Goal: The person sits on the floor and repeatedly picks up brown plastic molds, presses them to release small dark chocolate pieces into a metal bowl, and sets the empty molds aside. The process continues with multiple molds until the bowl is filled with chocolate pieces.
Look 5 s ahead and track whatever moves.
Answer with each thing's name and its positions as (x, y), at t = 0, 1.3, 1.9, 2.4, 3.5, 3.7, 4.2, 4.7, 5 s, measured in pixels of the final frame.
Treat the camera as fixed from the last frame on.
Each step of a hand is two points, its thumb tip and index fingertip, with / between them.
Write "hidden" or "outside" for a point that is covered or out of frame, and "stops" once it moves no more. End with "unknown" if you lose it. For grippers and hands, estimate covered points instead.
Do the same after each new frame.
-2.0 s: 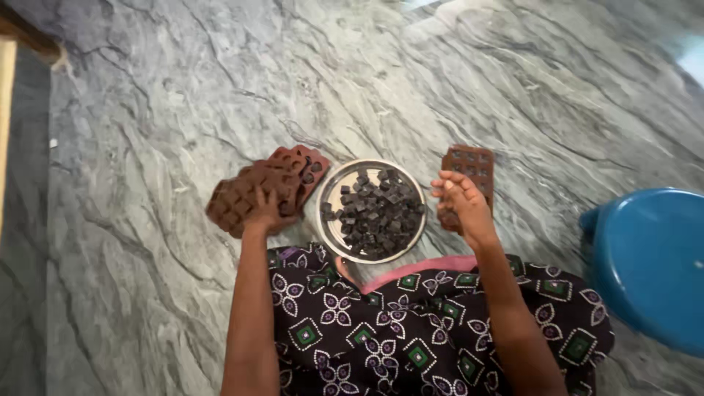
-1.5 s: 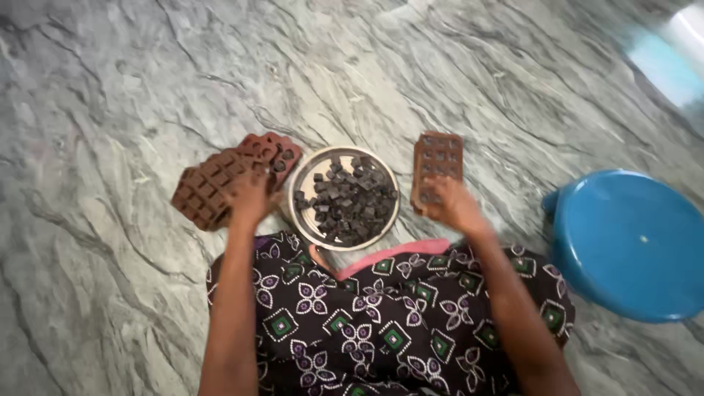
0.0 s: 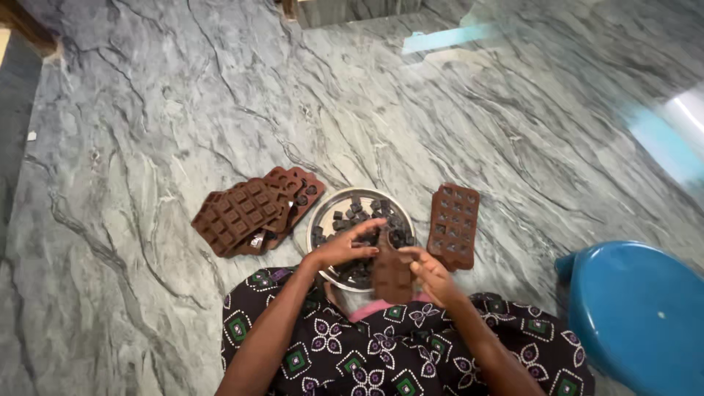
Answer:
brown square-cavity chocolate mold: (392, 268) (368, 267) (369, 272) (375, 258) (384, 265) (375, 257) (381, 261) (369, 247) (375, 243)
left hand: (376, 252)/(384, 225) (369, 237)/(364, 231) (375, 252)/(377, 245) (370, 241)/(372, 232) (379, 256)/(381, 247) (364, 249)/(365, 234) (373, 264)/(374, 239) (356, 237)/(356, 228) (365, 243)/(357, 230)
right hand: (413, 264)/(402, 252) (389, 255)/(389, 242) (393, 257)/(391, 245) (393, 251)/(398, 233) (408, 247)/(408, 235) (402, 248)/(396, 240) (403, 257)/(401, 241) (388, 251)/(387, 240) (389, 253)/(391, 237)

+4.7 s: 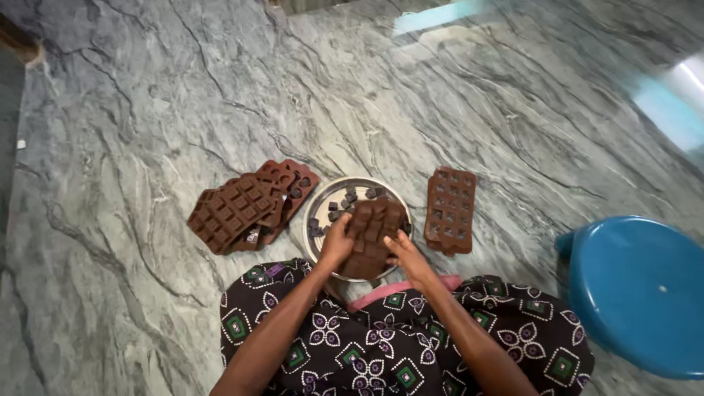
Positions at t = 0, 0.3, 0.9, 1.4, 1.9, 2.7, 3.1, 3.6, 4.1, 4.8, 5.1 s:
brown square-cavity chocolate mold: (371, 236) (376, 232) (374, 232) (371, 237) (373, 234) (375, 226) (378, 222) (379, 223) (380, 223) (376, 227) (398, 220)
left hand: (357, 228)/(355, 218) (365, 233)/(358, 221) (355, 229)/(354, 218) (362, 225)/(355, 216) (355, 231)/(353, 222) (355, 233)/(351, 225) (359, 228)/(352, 212) (360, 234)/(358, 215) (360, 234)/(355, 212) (361, 232)/(351, 221) (341, 219)/(352, 214)

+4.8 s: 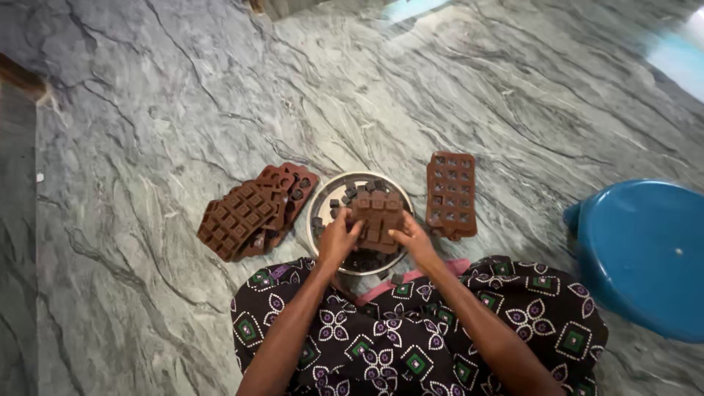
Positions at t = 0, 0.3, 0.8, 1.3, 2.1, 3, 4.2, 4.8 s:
brown square-cavity chocolate mold: (376, 218) (394, 207) (331, 217) (365, 225) (383, 218) (477, 224) (483, 273) (483, 273)
left hand: (361, 224)/(350, 215) (339, 214)/(351, 207) (296, 216)/(317, 206) (311, 210)/(323, 211) (381, 241)/(383, 221) (392, 267)/(398, 238) (401, 249)/(408, 232) (348, 214)/(344, 202)
right hand: (391, 234)/(394, 211) (392, 236)/(386, 222) (400, 236)/(383, 238) (409, 215)/(406, 204) (400, 228)/(404, 217) (500, 211)/(495, 205) (391, 297)/(377, 292) (392, 279)/(392, 268)

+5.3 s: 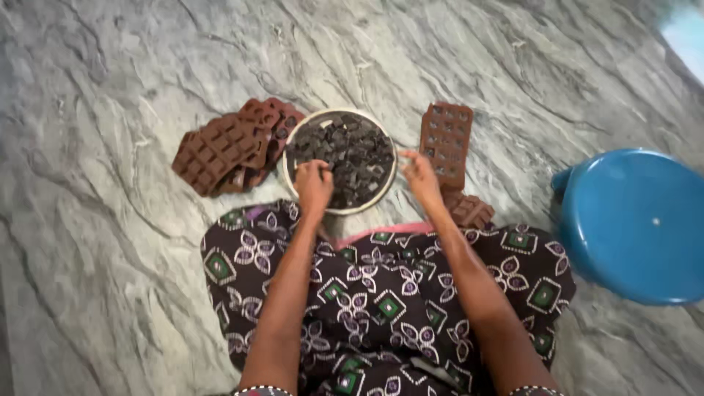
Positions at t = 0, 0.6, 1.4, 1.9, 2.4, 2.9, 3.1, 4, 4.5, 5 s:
brown chocolate mold with tab: (447, 144) (447, 144) (447, 144) (447, 144) (442, 151) (443, 150) (436, 166) (375, 214) (373, 214) (368, 201)
round metal bowl of chocolates: (340, 161) (353, 163) (353, 163) (353, 163) (342, 167) (346, 182) (351, 201) (351, 182) stops
left hand: (327, 171)/(325, 164) (387, 255)/(376, 249) (383, 300)/(385, 293) (387, 291)/(390, 285) (363, 223)/(369, 202) (366, 229)/(379, 214) (372, 252)/(375, 233) (365, 194)/(365, 189) (366, 193)/(366, 188) (350, 185)/(350, 179)
right hand: (402, 168)/(401, 153) (473, 148)/(475, 137) (360, 246)/(357, 239) (397, 167)/(397, 156) (423, 193)/(428, 163) (451, 145)/(452, 140) (456, 146)/(451, 140) (389, 188)/(388, 175) (385, 185)/(384, 169) (376, 197)/(373, 163)

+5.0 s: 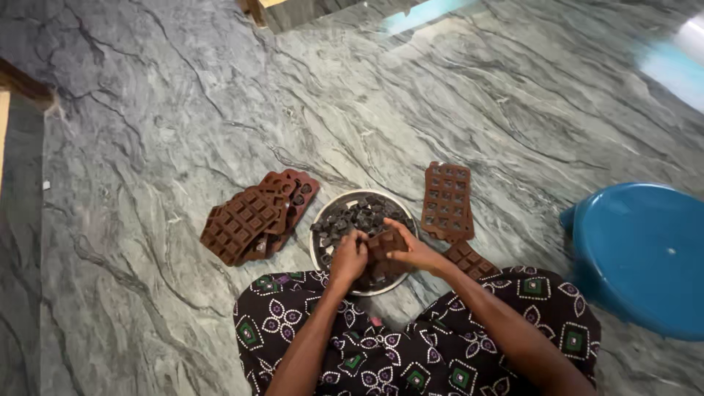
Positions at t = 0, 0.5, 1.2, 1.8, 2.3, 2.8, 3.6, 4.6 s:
brown chocolate mold with tab: (382, 256) (385, 268) (375, 257) (382, 259) (377, 242) (386, 248) (388, 249) (395, 253)
left hand: (364, 244)/(363, 237) (382, 257)/(382, 249) (359, 237)/(366, 235) (369, 245)/(371, 237) (362, 236)/(358, 229) (377, 246)/(372, 236) (370, 242)/(370, 239) (385, 258)/(383, 239)
right hand: (389, 254)/(384, 222) (398, 245)/(398, 239) (395, 253)/(390, 229) (404, 245)/(398, 233) (395, 241)/(393, 227) (397, 242)/(404, 230) (391, 246)/(391, 235) (393, 238)/(396, 232)

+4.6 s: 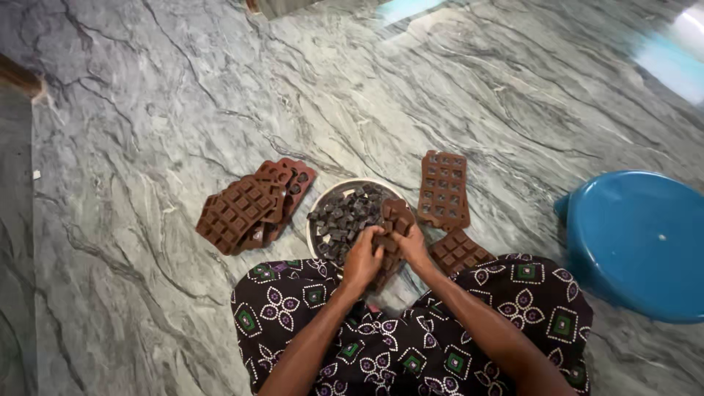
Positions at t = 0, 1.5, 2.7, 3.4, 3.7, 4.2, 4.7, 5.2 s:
brown chocolate mold with tab: (391, 242) (390, 228) (384, 246) (385, 212) (381, 211) (373, 238) (378, 236) (374, 220)
left hand: (380, 247)/(378, 228) (379, 238)/(372, 217) (352, 217)/(363, 229) (362, 235)/(362, 213) (352, 231)/(355, 213) (354, 229)/(347, 211) (348, 228)/(349, 214) (354, 226)/(349, 216)
right hand: (389, 228)/(391, 222) (387, 229)/(385, 220) (399, 226)/(390, 226) (390, 228)/(393, 217) (383, 241)/(388, 213) (384, 243)/(383, 232) (388, 238)/(387, 224) (379, 245)/(383, 221)

